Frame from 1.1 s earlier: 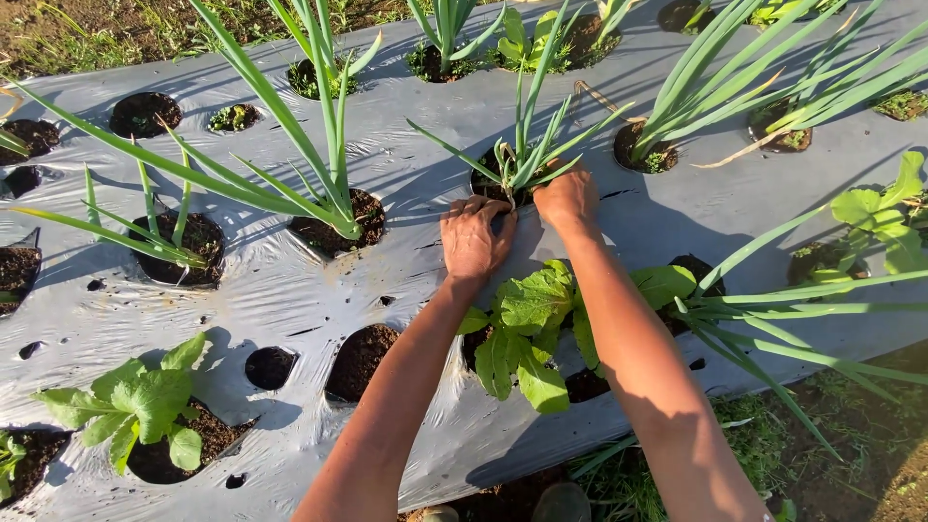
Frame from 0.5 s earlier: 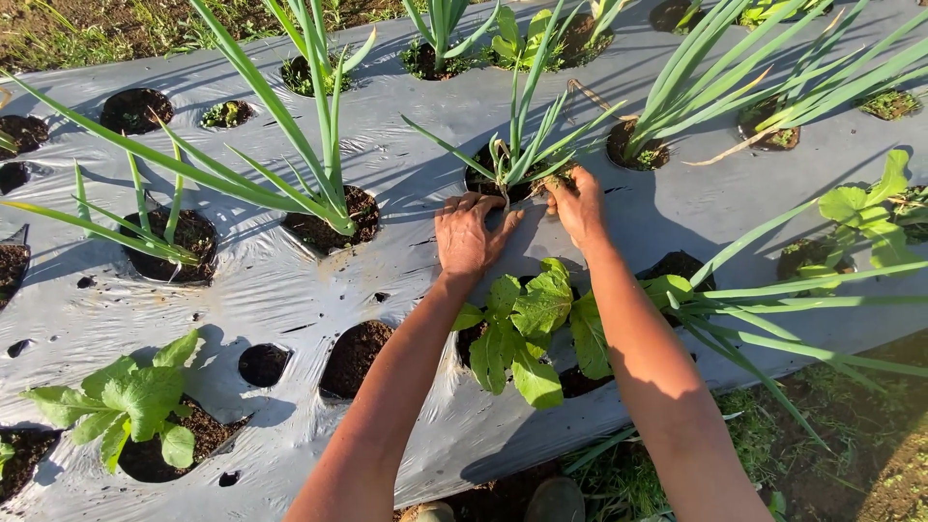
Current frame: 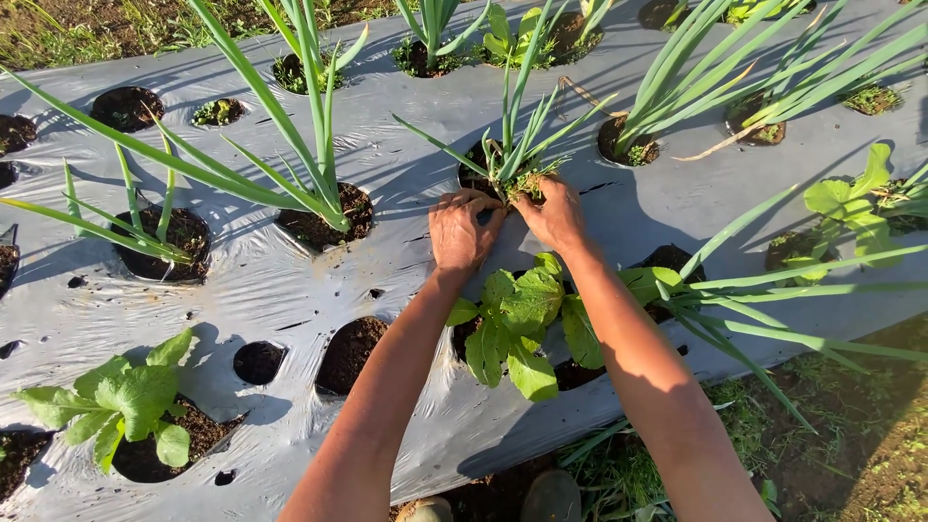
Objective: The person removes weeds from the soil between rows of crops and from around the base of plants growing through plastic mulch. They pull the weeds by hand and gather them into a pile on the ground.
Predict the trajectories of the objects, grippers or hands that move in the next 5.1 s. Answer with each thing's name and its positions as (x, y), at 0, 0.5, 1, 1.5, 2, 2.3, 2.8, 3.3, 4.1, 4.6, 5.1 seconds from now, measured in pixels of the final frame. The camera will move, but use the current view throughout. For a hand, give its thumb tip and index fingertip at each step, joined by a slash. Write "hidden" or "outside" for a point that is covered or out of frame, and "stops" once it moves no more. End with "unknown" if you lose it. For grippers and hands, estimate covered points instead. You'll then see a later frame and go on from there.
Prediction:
left hand: (504, 212)/(499, 208) (509, 216)/(504, 214) (495, 191)/(491, 195) (482, 186)/(480, 189) (474, 167)/(476, 155) (483, 162)/(486, 152) (469, 163)/(469, 158) (464, 180)/(467, 178) (493, 210)/(488, 208) (492, 205)/(487, 192) (481, 190)/(483, 188)
right hand: (522, 201)/(534, 203) (503, 199)/(520, 198) (514, 207)/(527, 212) (512, 209)/(518, 211) (507, 202)/(515, 204) (507, 203)/(516, 206) (510, 201)/(522, 205) (508, 201)/(520, 202) (496, 196)/(519, 217) (503, 203)/(519, 199) (501, 208)/(516, 204)

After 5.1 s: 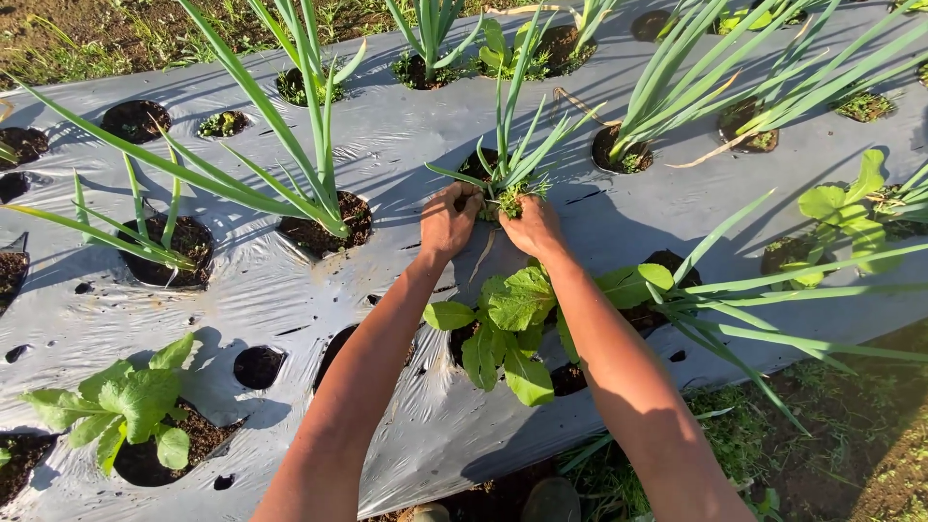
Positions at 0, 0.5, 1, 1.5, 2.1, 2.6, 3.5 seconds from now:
bunch of small green weeds: (515, 197) (509, 206) (535, 193) (535, 196) (532, 196) (523, 214) (651, 268)
left hand: (479, 198)/(481, 196) (476, 207)/(481, 196) (460, 190)/(456, 173) (458, 172)/(458, 170) (456, 187)/(456, 186) (494, 220)/(500, 211) (638, 290)/(625, 282)
right hand: (500, 216)/(514, 211) (510, 223)/(514, 209) (521, 202)/(544, 196) (519, 205)/(542, 196) (517, 203)/(538, 201) (512, 234)/(515, 219) (617, 284)/(635, 271)

